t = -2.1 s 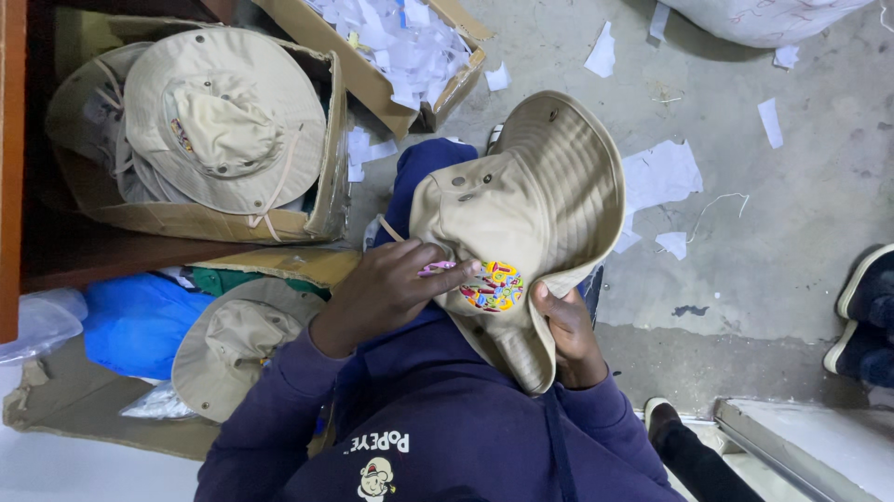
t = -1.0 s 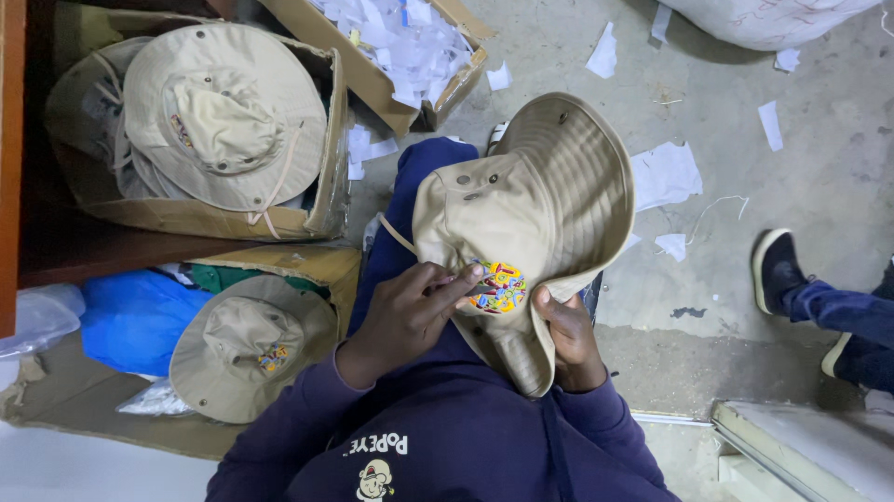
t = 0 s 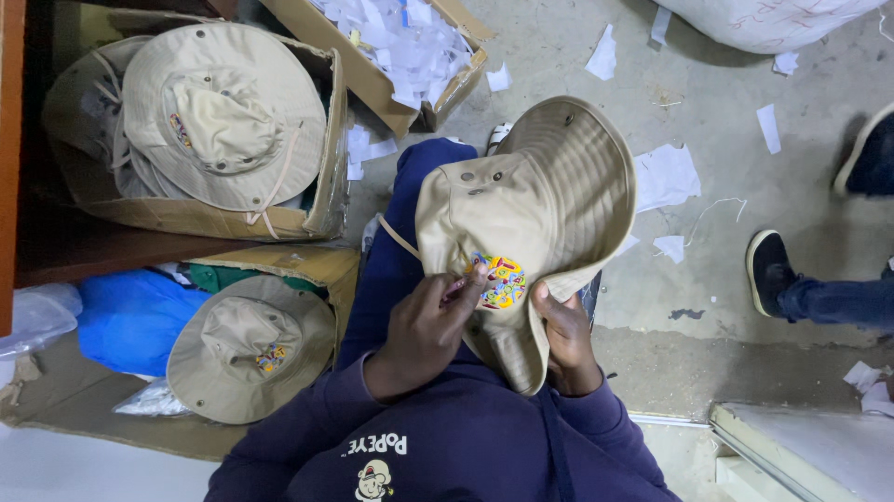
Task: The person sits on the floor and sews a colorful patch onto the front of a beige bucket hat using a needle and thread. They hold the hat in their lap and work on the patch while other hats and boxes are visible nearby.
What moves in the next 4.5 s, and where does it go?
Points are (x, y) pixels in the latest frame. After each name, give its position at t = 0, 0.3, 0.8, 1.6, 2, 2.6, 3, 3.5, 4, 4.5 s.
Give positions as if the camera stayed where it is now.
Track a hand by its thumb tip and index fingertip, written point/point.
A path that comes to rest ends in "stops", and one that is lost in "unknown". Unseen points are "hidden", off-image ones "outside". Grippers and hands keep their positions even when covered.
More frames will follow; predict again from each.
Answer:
beige bucket hat with colorful patch: (524, 230) (523, 233) (522, 230) (511, 231) (503, 232) (504, 230) (499, 232) (509, 228) (512, 226) (519, 227)
left hand: (471, 301)/(492, 278) (467, 297)/(493, 278) (465, 301)/(484, 280) (459, 294)/(479, 284) (450, 289)/(471, 283) (447, 294)/(472, 278) (457, 290)/(479, 280) (481, 317)/(486, 289) (491, 310)/(493, 282) (479, 308)/(480, 282)
right hand: (540, 290)/(529, 263) (541, 289)/(532, 261) (535, 296)/(530, 264) (518, 298)/(514, 263) (511, 301)/(506, 262) (517, 306)/(509, 267) (511, 308)/(501, 272) (531, 298)/(525, 264) (526, 295)/(523, 262) (536, 288)/(528, 257)

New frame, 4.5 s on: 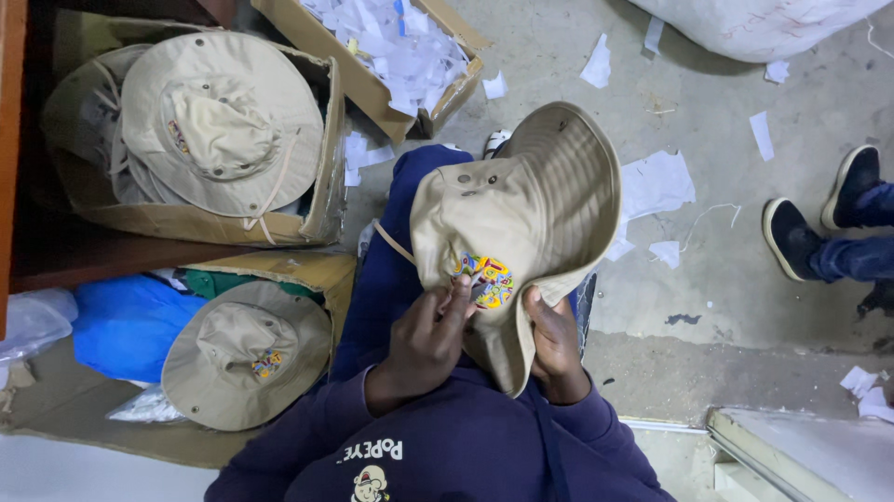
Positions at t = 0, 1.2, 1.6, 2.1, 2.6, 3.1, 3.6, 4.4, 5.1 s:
beige bucket hat with colorful patch: (514, 233) (519, 232) (516, 233) (517, 232) (542, 230) (530, 233) (541, 230) (526, 232) (528, 231)
left hand: (474, 313)/(475, 288) (479, 320)/(484, 288) (476, 322)/(487, 291) (473, 323)/(476, 293) (486, 331)/(485, 294) (482, 326)/(492, 296) (483, 321)/(488, 279) (467, 312)/(487, 289) (493, 322)/(496, 288)
right hand: (530, 293)/(522, 263) (537, 295)/(523, 264) (532, 297)/(524, 266) (540, 297)/(526, 267) (549, 314)/(539, 285) (552, 300)/(536, 271) (540, 310)/(534, 273) (538, 300)/(530, 268) (542, 294)/(534, 268)

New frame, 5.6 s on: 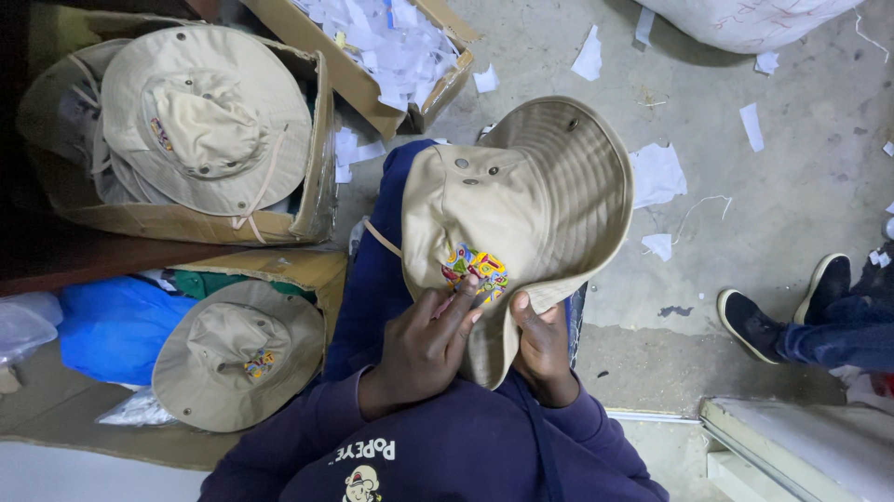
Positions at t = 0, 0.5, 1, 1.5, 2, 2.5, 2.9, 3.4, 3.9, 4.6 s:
beige bucket hat with colorful patch: (514, 226) (517, 227) (515, 233) (520, 242) (533, 250) (532, 245) (532, 244) stops
small pink-handled thread snips: (455, 297) (458, 300) (449, 312) (446, 311) (448, 319) (449, 318) (449, 318) (453, 317) (458, 318) (461, 315)
left hand: (477, 321)/(479, 291) (480, 322)/(481, 290) (478, 326)/(480, 298) (464, 326)/(481, 309) (476, 331)/(483, 312) (477, 339)/(486, 316) (469, 336)/(484, 319) (471, 334)/(489, 315) (480, 335)/(490, 307) (486, 333)/(493, 304)
right hand: (518, 296)/(511, 266) (516, 298)/(513, 269) (518, 303)/(514, 276) (523, 316)/(515, 291) (519, 314)/(521, 280) (518, 314)/(523, 281) (519, 312)/(521, 283) (520, 316)/(520, 295) stops

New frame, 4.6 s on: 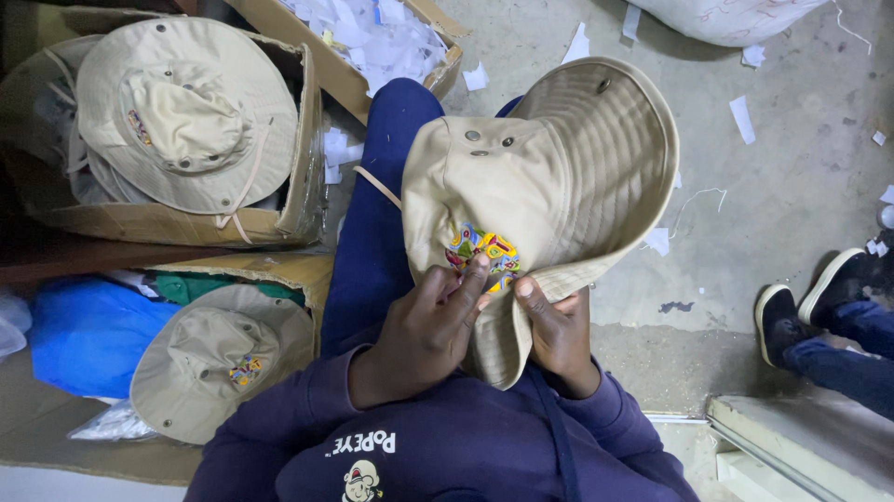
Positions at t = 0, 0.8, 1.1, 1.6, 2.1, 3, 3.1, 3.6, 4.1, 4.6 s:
beige bucket hat with colorful patch: (535, 204) (532, 209) (528, 215) (525, 214) (535, 203) (518, 203) stops
small pink-handled thread snips: (455, 287) (461, 280) (458, 267) (450, 271) (460, 274) (433, 259) (434, 271) (469, 272) (433, 257) (454, 267)
left hand: (483, 307)/(490, 273) (482, 295)/(491, 269) (471, 297)/(493, 267) (456, 287)/(488, 272) (478, 296)/(492, 264) (453, 262)/(472, 265) (445, 264)/(464, 254) (478, 259)/(482, 258) (454, 281)/(467, 238) (463, 283)/(474, 249)
right hand: (518, 285)/(518, 267) (532, 270)/(522, 245) (529, 276)/(515, 251) (530, 276)/(515, 251) (544, 266)/(526, 250) (528, 257)/(510, 240) (525, 256)/(509, 239) (520, 265)/(510, 250) (528, 242)/(509, 232) (528, 248)/(510, 237)

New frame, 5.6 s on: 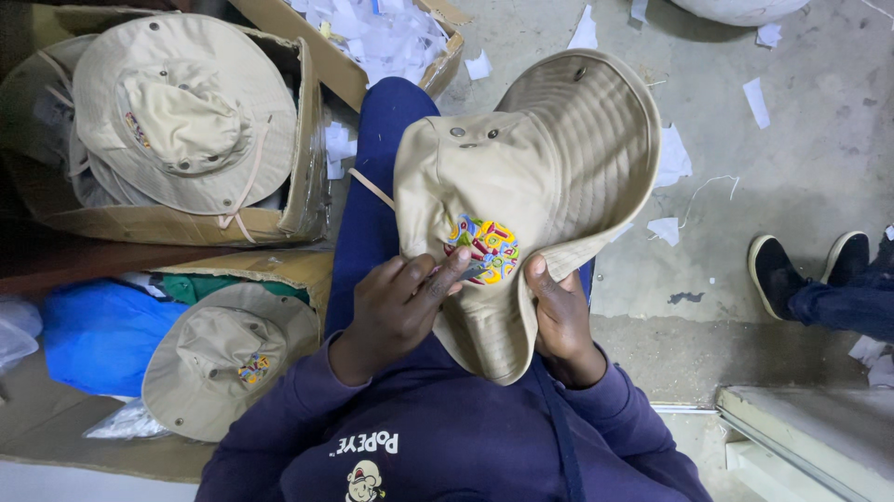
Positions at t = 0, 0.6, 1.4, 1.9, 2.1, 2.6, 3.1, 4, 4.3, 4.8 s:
left hand: (461, 290)/(473, 259) (457, 291)/(469, 259) (461, 291)/(474, 258) (460, 298)/(479, 267) (463, 304)/(475, 267) (469, 306)/(481, 270) (463, 304)/(485, 273) (458, 306)/(481, 277) (468, 308)/(485, 270) (455, 298)/(485, 269)
right hand: (535, 252)/(509, 235) (528, 255)/(505, 236) (523, 264)/(510, 241) (516, 273)/(505, 248) (520, 271)/(509, 245) stops

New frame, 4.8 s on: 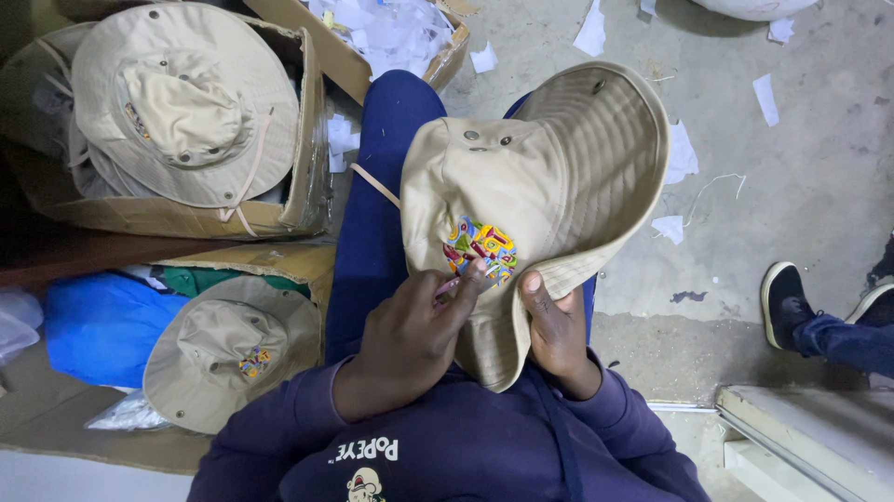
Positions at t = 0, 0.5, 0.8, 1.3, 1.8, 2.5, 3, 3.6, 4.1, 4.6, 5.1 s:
left hand: (460, 301)/(491, 273) (466, 301)/(493, 276) (455, 293)/(488, 275) (453, 296)/(485, 274) (460, 297)/(489, 275) (476, 308)/(491, 278) (471, 304)/(498, 279) (472, 302)/(486, 278) (467, 302)/(487, 279) (472, 308)/(494, 285) (480, 313)/(494, 280)
right hand: (533, 278)/(514, 253) (535, 273)/(516, 251) (532, 269)/(510, 252) (526, 277)/(513, 248) (526, 277)/(512, 252) (527, 281)/(528, 253) (532, 282)/(532, 259) (525, 282)/(524, 256) (533, 282)/(527, 258) stops

